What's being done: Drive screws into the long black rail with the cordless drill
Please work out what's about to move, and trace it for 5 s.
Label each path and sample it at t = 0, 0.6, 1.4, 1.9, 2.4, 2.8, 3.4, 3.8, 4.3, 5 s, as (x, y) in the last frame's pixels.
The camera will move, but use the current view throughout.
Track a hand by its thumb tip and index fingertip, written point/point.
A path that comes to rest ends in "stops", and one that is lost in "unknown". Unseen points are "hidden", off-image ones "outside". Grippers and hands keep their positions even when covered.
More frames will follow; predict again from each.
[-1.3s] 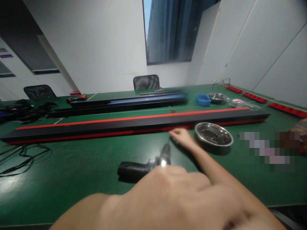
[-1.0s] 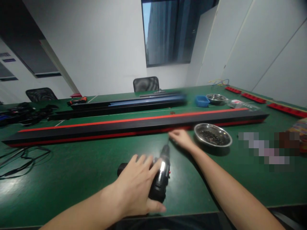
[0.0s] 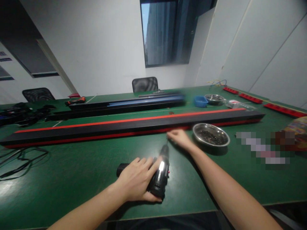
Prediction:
black cordless drill: (153, 173) (155, 165) (155, 166) (156, 166) (155, 166) (156, 166) (155, 170) stops
left hand: (162, 204)/(163, 158) (167, 184)/(161, 150) (167, 183)/(162, 150) (167, 184)/(161, 150) (167, 183)/(161, 150) (167, 184)/(161, 149) (161, 196)/(163, 156) (160, 200)/(162, 158) stops
right hand: (167, 133)/(167, 138) (179, 126)/(179, 129) (206, 135)/(207, 135) (200, 137)/(205, 137) (199, 136)/(204, 136) (202, 137)/(206, 137) (201, 136)/(204, 136) (200, 136)/(204, 136) (178, 125)/(176, 127) (170, 132)/(169, 137)

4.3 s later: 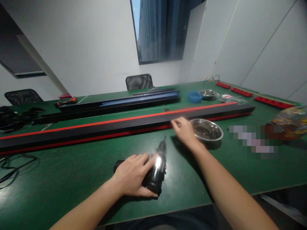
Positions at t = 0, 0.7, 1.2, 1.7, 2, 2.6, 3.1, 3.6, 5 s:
left hand: (158, 198)/(159, 155) (158, 200)/(158, 156) (158, 200)/(159, 156) (158, 200)/(158, 156) (158, 199)/(159, 156) (162, 185)/(155, 149) (162, 184)/(155, 149) (161, 184)/(155, 149) (158, 198)/(158, 156)
right hand: (173, 122)/(171, 123) (165, 129)/(165, 134) (166, 132)/(164, 135) (170, 135)/(163, 133) (170, 135)/(163, 132) (189, 119)/(190, 123) (196, 126)/(202, 129) (194, 130)/(198, 131) (168, 129)/(167, 129)

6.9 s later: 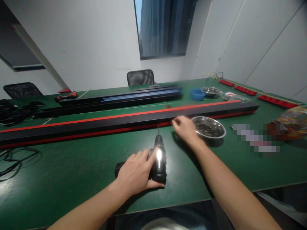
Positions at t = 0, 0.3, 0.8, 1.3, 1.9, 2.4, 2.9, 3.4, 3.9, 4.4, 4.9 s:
left hand: (162, 186)/(158, 149) (163, 181)/(157, 146) (163, 180)/(157, 145) (161, 177)/(157, 146) (157, 186)/(158, 152) (157, 187)/(158, 153) (157, 188)/(158, 152) (159, 185)/(159, 150) (161, 179)/(158, 146) (161, 179)/(158, 146) (158, 184)/(158, 150)
right hand: (173, 122)/(173, 123) (198, 119)/(199, 120) (184, 119)/(184, 120) (170, 131)/(170, 132) (165, 126)/(165, 126) (168, 130)/(162, 126) (166, 130)/(161, 127) (167, 127)/(165, 125) (196, 116)/(200, 121) (198, 129)/(203, 129) (198, 128)/(203, 128)

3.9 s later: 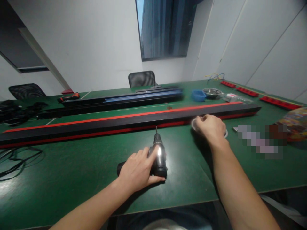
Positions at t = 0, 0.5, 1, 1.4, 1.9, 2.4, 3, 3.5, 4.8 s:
left hand: (162, 180)/(159, 147) (163, 180)/(159, 147) (160, 184)/(159, 151) (158, 191)/(161, 154) stops
right hand: (197, 118)/(201, 122) (200, 130)/(204, 130) (199, 129)/(204, 129) (181, 122)/(178, 121) (168, 128)/(166, 128) (166, 128)/(165, 128) (166, 127)/(165, 129) (167, 125)/(165, 130) (197, 120)/(202, 124)

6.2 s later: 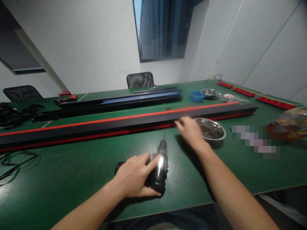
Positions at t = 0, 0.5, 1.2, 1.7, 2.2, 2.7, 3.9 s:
left hand: (158, 194)/(160, 156) (158, 195)/(160, 157) (158, 196)/(160, 156) (158, 196)/(161, 157) (158, 196)/(161, 157) (163, 196)/(162, 155) (164, 181)/(161, 151)
right hand: (176, 122)/(178, 124) (165, 129)/(164, 130) (164, 129)/(164, 132) (168, 126)/(164, 131) (166, 125)/(164, 130) (168, 129)/(166, 132) (195, 120)/(199, 124)

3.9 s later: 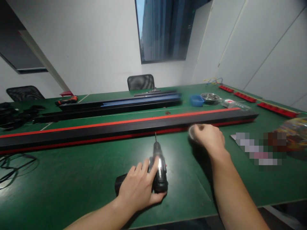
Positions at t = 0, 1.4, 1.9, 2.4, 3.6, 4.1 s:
left hand: (161, 189)/(159, 158) (161, 189)/(158, 156) (158, 198)/(158, 162) (157, 203)/(159, 165) (158, 203)/(160, 164) (161, 191)/(156, 158)
right hand: (194, 126)/(198, 130) (197, 138)/(203, 138) unknown

